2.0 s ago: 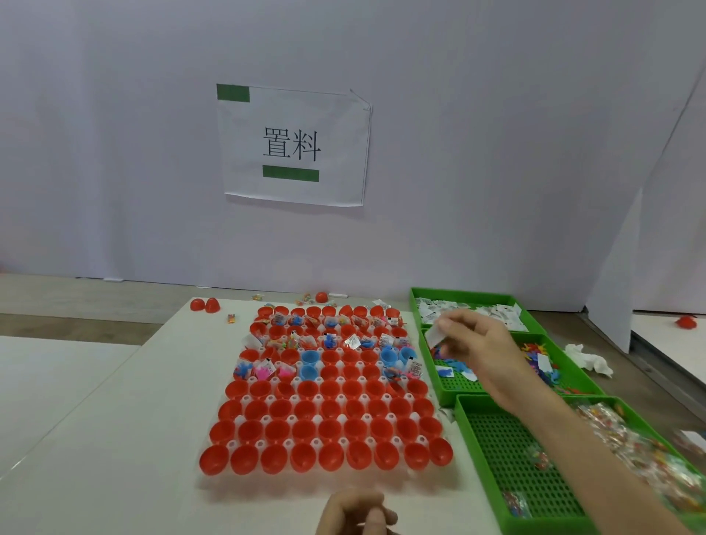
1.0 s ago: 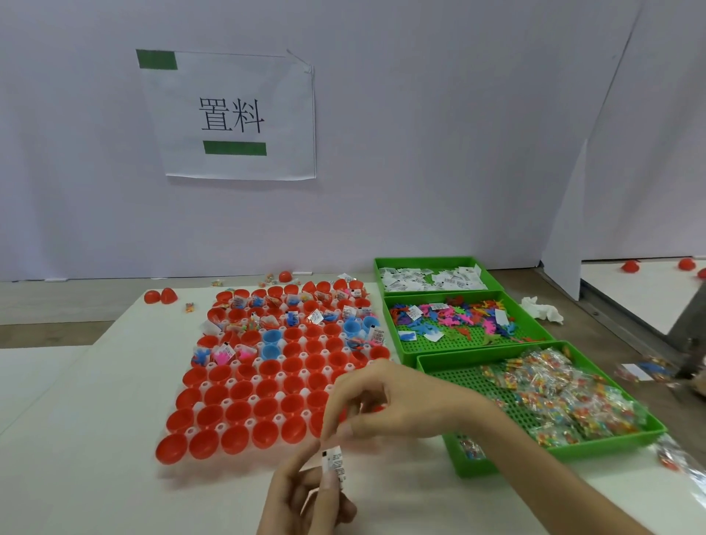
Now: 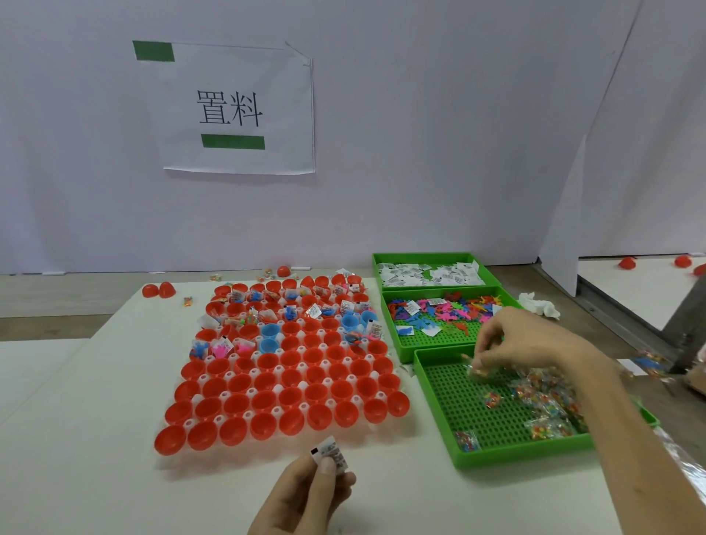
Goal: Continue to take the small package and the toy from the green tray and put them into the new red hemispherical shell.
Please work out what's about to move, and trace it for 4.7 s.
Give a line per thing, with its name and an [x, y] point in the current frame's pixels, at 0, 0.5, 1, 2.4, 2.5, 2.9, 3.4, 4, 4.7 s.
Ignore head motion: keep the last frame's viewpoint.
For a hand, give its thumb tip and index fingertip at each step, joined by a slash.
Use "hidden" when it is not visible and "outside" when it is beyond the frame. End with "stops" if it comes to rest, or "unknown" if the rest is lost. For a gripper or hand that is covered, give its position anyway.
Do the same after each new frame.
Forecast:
white printed sachet: [330, 454] [335, 456] [331, 458] [355, 463] [355, 463] [353, 464] [354, 464] [355, 464] [354, 458]
clear packet of colorful beads: [478, 367] [348, 442] [331, 463] [355, 469] [355, 469] [353, 467] [353, 467] [354, 467] [352, 461]
blue plastic toy: hidden hidden hidden hidden hidden hidden [421, 337] [400, 351] [364, 376]
left hand: [328, 461]/[341, 452] [340, 462]/[345, 454] [342, 468]/[350, 455] [355, 480]/[368, 465] [355, 478]/[369, 466] [355, 479]/[369, 466] [357, 479]/[369, 466] [357, 478]/[365, 462] [357, 478]/[356, 471]
right hand: [469, 365]/[477, 366] [353, 426]/[349, 416] [326, 440]/[335, 423] [423, 320]/[414, 318] [429, 315]/[422, 312] [435, 316]/[461, 317] [441, 315]/[435, 311] [421, 322]/[424, 336] [368, 372]/[356, 366]

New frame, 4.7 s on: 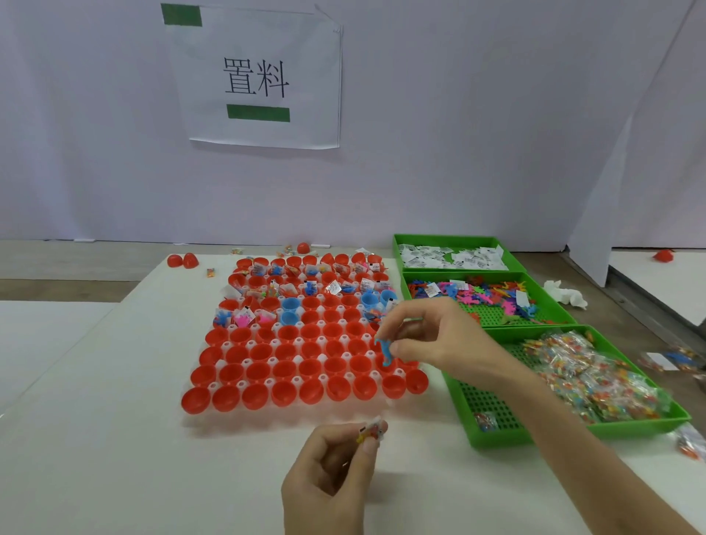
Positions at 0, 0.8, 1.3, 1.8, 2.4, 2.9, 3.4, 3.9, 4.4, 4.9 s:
white printed sachet: [375, 428] [360, 424] [350, 410] [347, 361] [288, 311] [285, 318] [285, 317] [291, 314] stops
clear packet of colorful beads: [370, 432] [355, 431] [345, 421] [344, 362] hidden hidden hidden [289, 316] stops
blue plastic toy: [386, 351] [360, 425] [347, 411] [349, 356] hidden hidden hidden hidden hidden hidden
left hand: [374, 449]/[375, 442] [382, 444]/[356, 441] [360, 438]/[350, 415] [336, 439]/[344, 416] [316, 454]/[343, 447] [317, 453]/[340, 444] [308, 436]/[320, 442] [340, 468]/[343, 464] unknown
right hand: [390, 348]/[378, 341] [355, 433]/[348, 414] [345, 417]/[342, 402] [348, 368]/[343, 358] [288, 306]/[285, 299] [287, 314]/[284, 311] [282, 311]/[279, 292] [425, 263]/[437, 261] unknown

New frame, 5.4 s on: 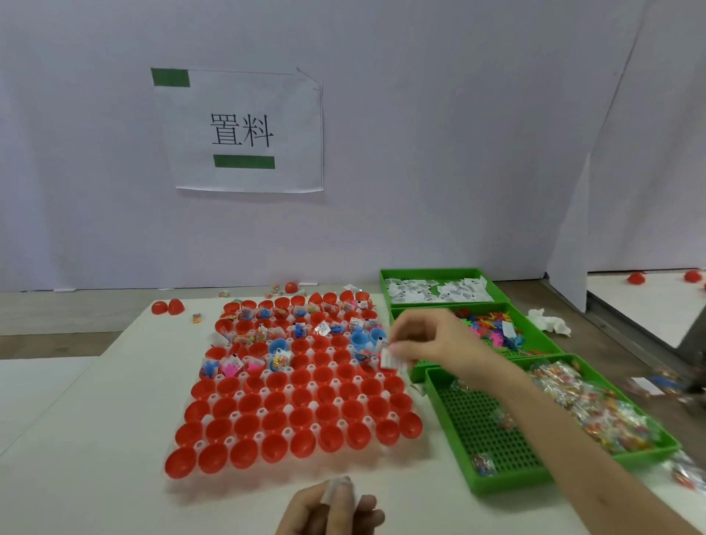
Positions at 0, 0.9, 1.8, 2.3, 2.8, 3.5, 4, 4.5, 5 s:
white printed sachet: hidden [347, 487] [338, 490] [353, 494] [336, 486] [333, 488] [361, 493] [353, 494] [354, 498]
red plastic toy: hidden hidden [336, 475] [352, 484] [344, 484] [339, 486] [369, 490] [359, 488] [356, 473]
clear packet of colorful beads: [462, 385] [462, 385] [462, 385] [462, 385] [421, 410] [336, 461] [368, 473] [351, 477] [348, 477]

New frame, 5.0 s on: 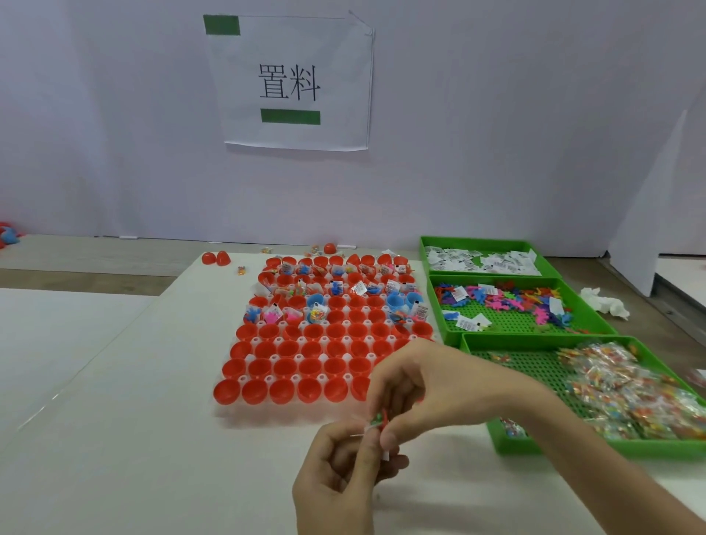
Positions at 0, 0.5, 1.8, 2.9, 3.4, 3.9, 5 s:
white printed sachet: [382, 441] [386, 452] [370, 416] [357, 308] [333, 311] [334, 317] hidden
clear packet of colorful beads: [377, 421] [381, 429] [371, 419] [358, 310] hidden hidden [336, 315]
left hand: [380, 434]/[377, 432] [388, 441]/[387, 450] [366, 429]/[378, 421] [346, 428]/[365, 424] [340, 445]/[345, 426] [342, 449]/[347, 430] [359, 451]/[374, 455]
right hand: [375, 438]/[364, 418] [378, 435]/[362, 424] [366, 424]/[359, 409] [356, 312]/[359, 304] [334, 306]/[331, 304] [331, 316]/[329, 310] [459, 311]/[469, 315]

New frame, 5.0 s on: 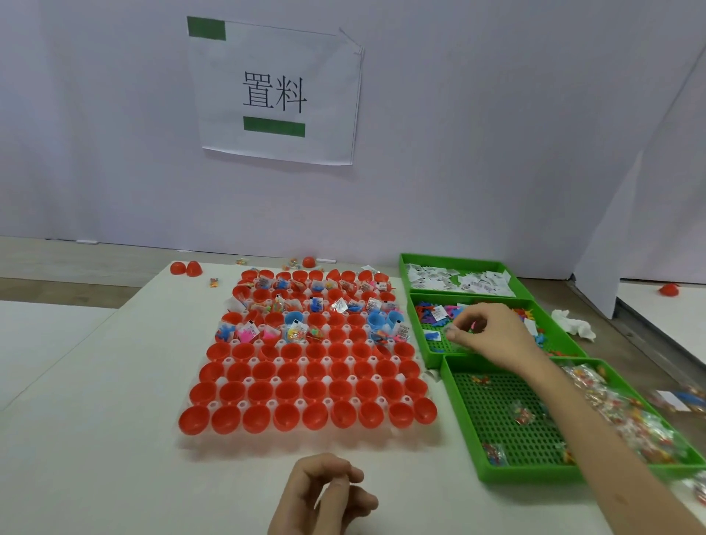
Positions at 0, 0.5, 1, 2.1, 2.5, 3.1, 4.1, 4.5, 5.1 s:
white printed sachet: [452, 331] [450, 387] [446, 484] [426, 471] [420, 469] [404, 451] [389, 424] [392, 427] [390, 432]
small clear packet of beads: [523, 415] [523, 415] [523, 415] [523, 415] [516, 415] [444, 403] [400, 434] [398, 436] [393, 441]
left hand: [339, 484]/[356, 490] [385, 482]/[399, 485] [399, 482]/[388, 452] [436, 476]/[442, 472] [419, 477]/[433, 451] [420, 466]/[415, 439] [380, 440]/[381, 435] [375, 439]/[388, 438] [375, 445]/[380, 432]
right hand: [440, 332]/[450, 336] [386, 497]/[374, 465] [452, 402]/[456, 388] [509, 419]/[510, 408] [503, 418]/[492, 400] [433, 406]/[439, 394] [399, 399]/[400, 387] [467, 321]/[470, 322] [435, 329]/[435, 335]

